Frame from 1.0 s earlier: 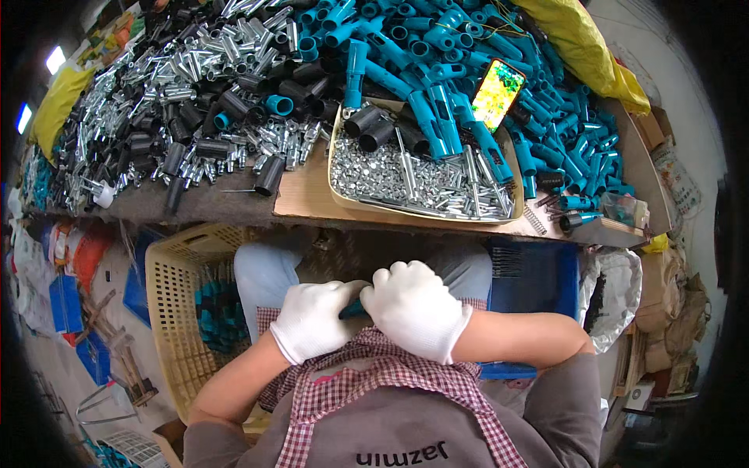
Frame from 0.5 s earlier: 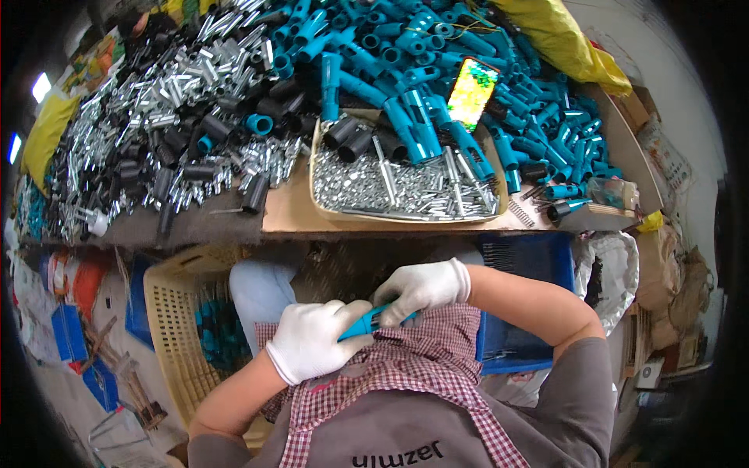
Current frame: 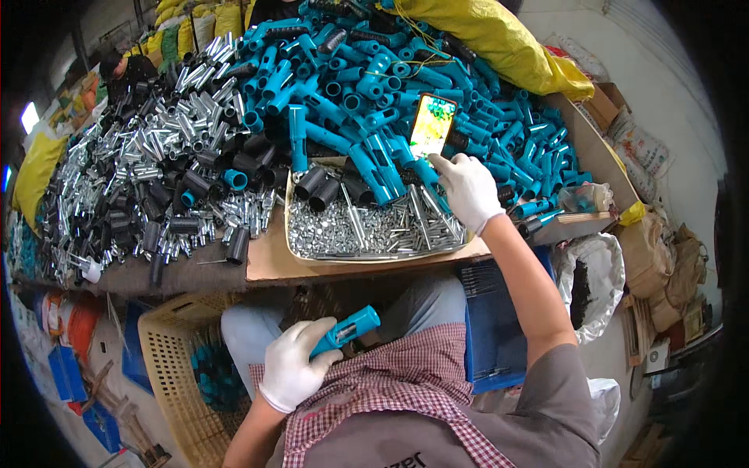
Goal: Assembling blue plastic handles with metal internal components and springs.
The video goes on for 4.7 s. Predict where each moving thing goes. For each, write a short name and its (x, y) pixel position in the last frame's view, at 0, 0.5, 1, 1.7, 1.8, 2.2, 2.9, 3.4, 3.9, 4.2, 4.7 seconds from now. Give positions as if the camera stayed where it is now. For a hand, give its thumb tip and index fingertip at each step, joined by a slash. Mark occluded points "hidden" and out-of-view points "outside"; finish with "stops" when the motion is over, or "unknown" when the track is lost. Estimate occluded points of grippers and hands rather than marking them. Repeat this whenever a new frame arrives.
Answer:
blue plastic handle with metal insert: (342, 333) (338, 330) (346, 334) (342, 330) (337, 329) (343, 328) (333, 335) (344, 322) (318, 300) (331, 292) (338, 302)
left hand: (338, 355)/(331, 323) (334, 354)/(326, 323) (343, 357)/(336, 325) (342, 353)/(332, 322) (339, 351)/(328, 320) (338, 352)/(331, 304) (337, 354)/(327, 301) (341, 350)/(331, 316) (322, 329)/(313, 301) (330, 325)/(316, 289) (335, 336)/(328, 300)
right hand: (440, 182)/(430, 164) (431, 148)/(430, 131) (375, 237)/(375, 225) (374, 226)/(378, 222) (378, 216)/(380, 212) (353, 305)/(349, 297) (352, 345)/(341, 322) (374, 235)/(376, 231) (369, 259)/(367, 250) (342, 305)/(352, 292) (334, 315)/(334, 286)

